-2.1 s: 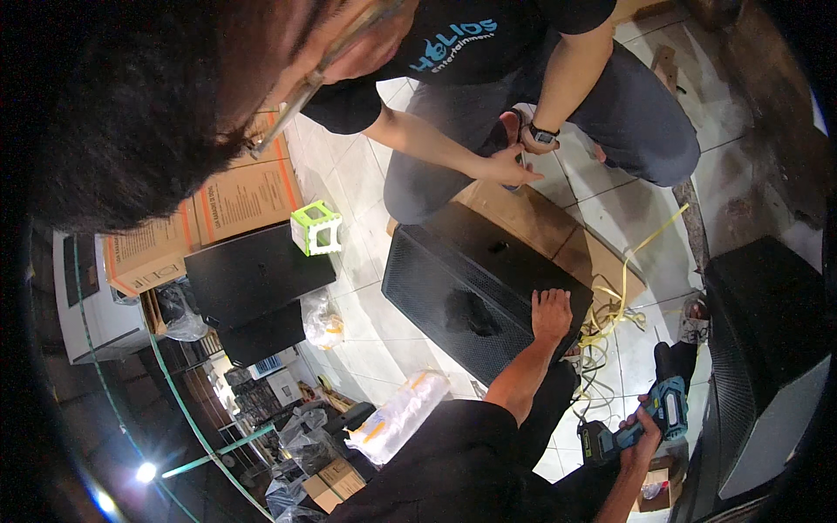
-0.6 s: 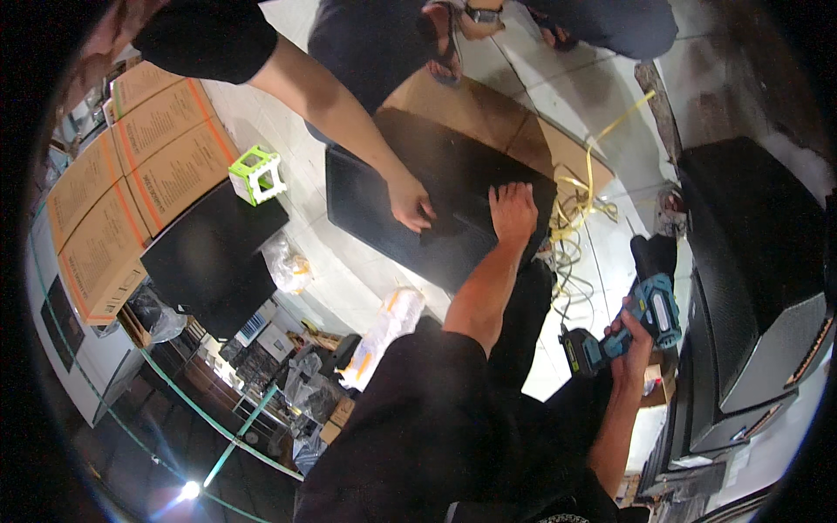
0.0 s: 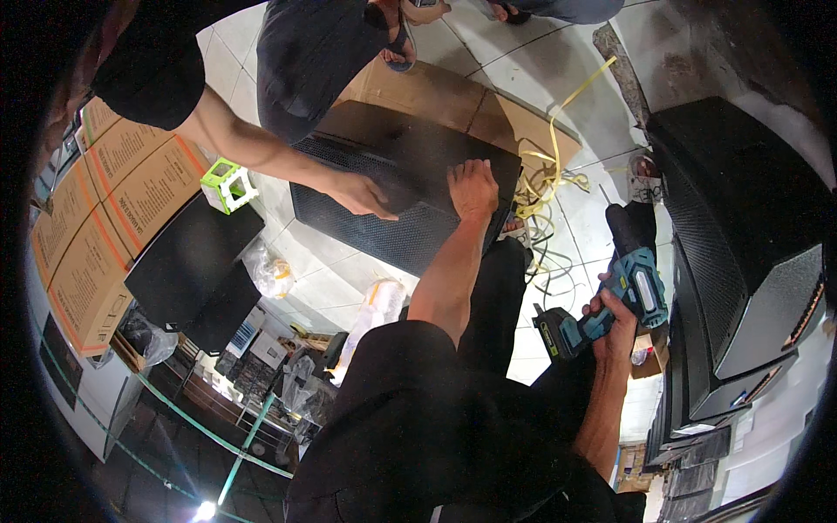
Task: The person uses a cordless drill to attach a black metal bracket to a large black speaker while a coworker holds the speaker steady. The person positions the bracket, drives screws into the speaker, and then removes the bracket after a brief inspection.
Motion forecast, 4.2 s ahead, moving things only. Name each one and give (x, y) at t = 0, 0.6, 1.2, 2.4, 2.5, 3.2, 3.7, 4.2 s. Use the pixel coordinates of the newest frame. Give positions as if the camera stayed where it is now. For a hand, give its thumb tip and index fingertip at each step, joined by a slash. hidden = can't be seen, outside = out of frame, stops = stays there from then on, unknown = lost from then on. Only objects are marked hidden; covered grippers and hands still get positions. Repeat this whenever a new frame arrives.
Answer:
teal cordless drill: (620, 295) (624, 294) (624, 299) (704, 312) (707, 310) (655, 304) (560, 363) (546, 361)
small black metal bracket: hidden hidden hidden hidden hidden (255, 185) (343, 97) (354, 99)
left hand: (488, 163)/(481, 168) (490, 166)/(485, 165) (491, 173)/(488, 171) (541, 402)/(559, 388) (530, 467)/(563, 451) (252, 214)/(258, 209) (342, 108)/(342, 105) (351, 105)/(347, 103)
right hand: (604, 292)/(605, 276) (604, 292)/(606, 277) (606, 301)/(606, 286) (685, 312)/(680, 300) (690, 311)/(685, 299) (638, 304)/(643, 291) (541, 360)/(554, 357) (531, 356)/(540, 353)

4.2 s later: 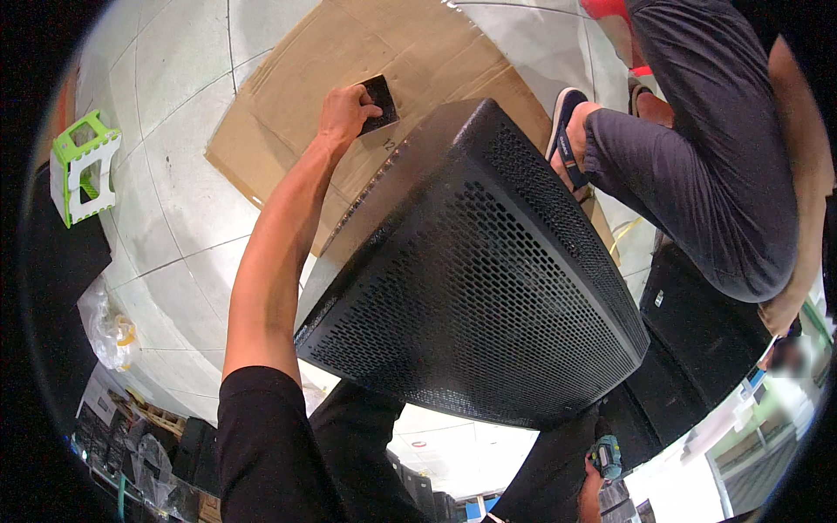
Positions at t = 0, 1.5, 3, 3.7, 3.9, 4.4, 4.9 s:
teal cordless drill: (605, 455) (626, 431) (650, 410) (663, 400) (663, 395) (656, 401) (642, 412)
small black metal bracket: (378, 103) hidden (359, 101) hidden hidden hidden hidden
left hand: (376, 112)/(367, 105) (432, 166)/(425, 90) (277, 330)/(281, 305) (418, 380)/(423, 365) (470, 405)/(472, 391) (489, 412)/(486, 397) (616, 357)/(607, 344)
right hand: (586, 458)/(591, 452) (613, 440)/(608, 434) (638, 422)/(635, 414) (648, 412)/(640, 408) (651, 406)/(640, 407) (640, 415)/(634, 411) (631, 424)/(624, 422)

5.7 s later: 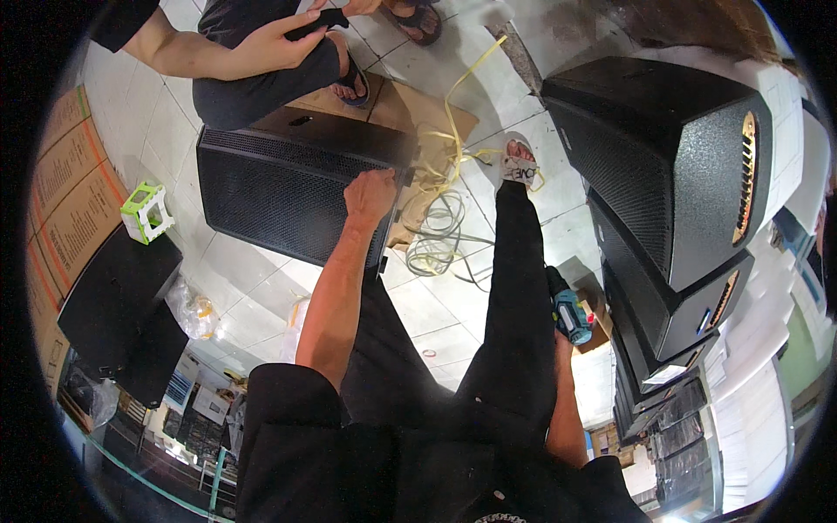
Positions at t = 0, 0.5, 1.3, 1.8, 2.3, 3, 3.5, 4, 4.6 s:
teal cordless drill: (569, 311) (568, 315) (572, 309) (584, 317) stops
left hand: (390, 177)/(393, 174) (385, 141)/(384, 136) (370, 145)/(364, 135) (381, 147)/(376, 136) (377, 144)/(374, 138) (379, 147)/(376, 141) stops
right hand: (549, 324)/(550, 318) (547, 329)/(546, 322) (556, 322)/(553, 318) (564, 326)/(565, 322) (567, 331)/(568, 328) (565, 332)/(560, 329) (564, 338)/(560, 335) (564, 331)/(559, 329) (566, 326)/(560, 325)

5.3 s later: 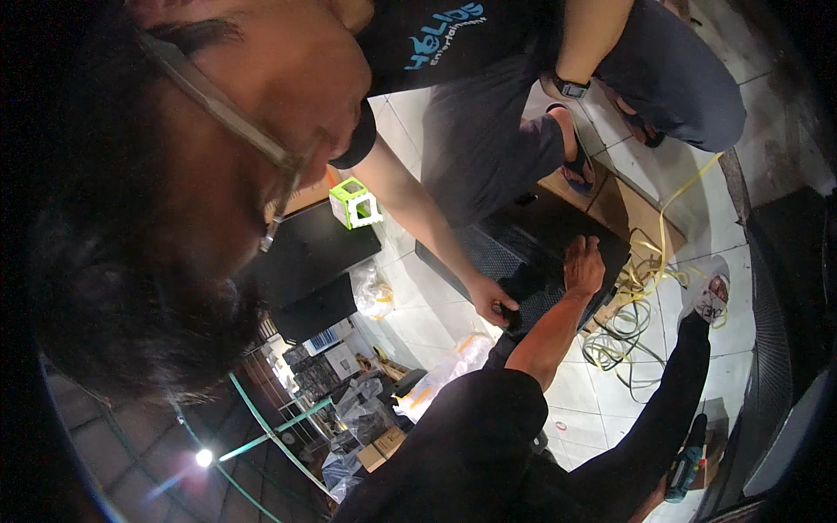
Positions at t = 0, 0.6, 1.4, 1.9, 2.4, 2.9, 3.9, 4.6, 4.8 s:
teal cordless drill: (685, 468) (686, 471) (658, 410) (648, 416) (643, 412) (641, 415) (634, 415) (666, 399) (669, 395)
small black screw: hidden hidden (619, 297) (622, 325) (618, 326) (619, 325) (633, 343) (652, 344) (649, 339)
left hand: (595, 249)/(594, 237) (599, 255)/(599, 243) (607, 297)/(615, 289) (618, 313)/(626, 313) (618, 315)/(627, 313) (620, 312)/(627, 313) (633, 334)/(641, 329) (647, 346)/(662, 336) (649, 363)/(667, 340)
right hand: (674, 444)/(675, 440) (680, 446)/(685, 441) (636, 420)/(645, 400) (621, 430)/(628, 411) (621, 428)/(628, 404) (620, 428)/(629, 404) (628, 425)/(631, 403) (658, 416)/(653, 398) (664, 412)/(658, 394)

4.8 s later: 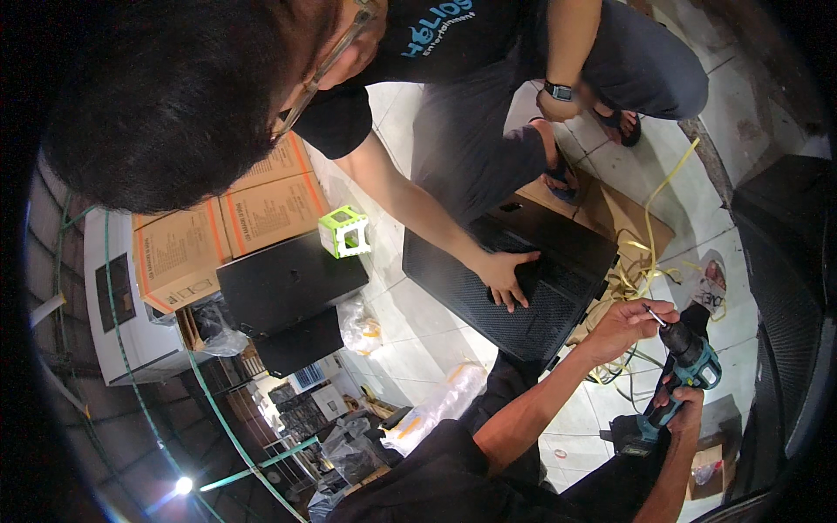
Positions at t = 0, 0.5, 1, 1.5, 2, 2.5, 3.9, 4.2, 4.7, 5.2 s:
teal cordless drill: (680, 377) (700, 368) (704, 379) (707, 368) (720, 283) (679, 231) (643, 223) (640, 215) stops
small black screw: (649, 310) (657, 301) (663, 311) (653, 311) (635, 274) (605, 269) hidden hidden hidden hidden
left hand: (654, 334)/(667, 309) (598, 242)/(597, 239) (596, 227)/(588, 237) (578, 230)/(573, 230) (585, 239)/(583, 238) (581, 239)/(577, 233) (576, 248)/(573, 238) (582, 239)/(578, 234) stops
right hand: (678, 394)/(667, 380) (693, 391)/(683, 375) (696, 398)/(687, 384) (696, 389)/(689, 373) (710, 307)/(710, 309) (678, 252)/(676, 246) (644, 236)/(650, 234) (644, 224)/(642, 228) stops

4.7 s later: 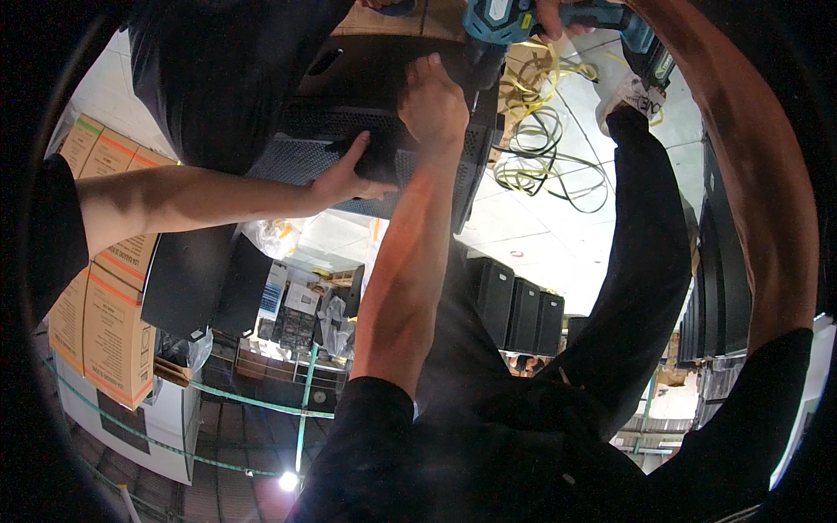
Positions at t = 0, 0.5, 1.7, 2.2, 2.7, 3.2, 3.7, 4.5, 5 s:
teal cordless drill: (534, 22) (532, 20) (524, 29) (524, 31) (529, 31) (526, 29) (549, 11) (625, 258) (630, 245)
left hand: (438, 60)/(434, 62) (438, 61)/(437, 64) (438, 60)/(436, 65) (439, 61)/(434, 66) (442, 60)/(437, 64) (436, 61)/(433, 63) (440, 60)/(433, 63) (431, 268)/(403, 256) (439, 253)/(408, 260)
right hand: (546, 38)/(547, 38) (545, 37)/(545, 37) (545, 42)/(548, 39) (543, 43)/(544, 41) (549, 36)/(537, 42) (530, 33)/(534, 40) (564, 18)/(571, 18) (626, 266)/(625, 233) (631, 256)/(628, 218)

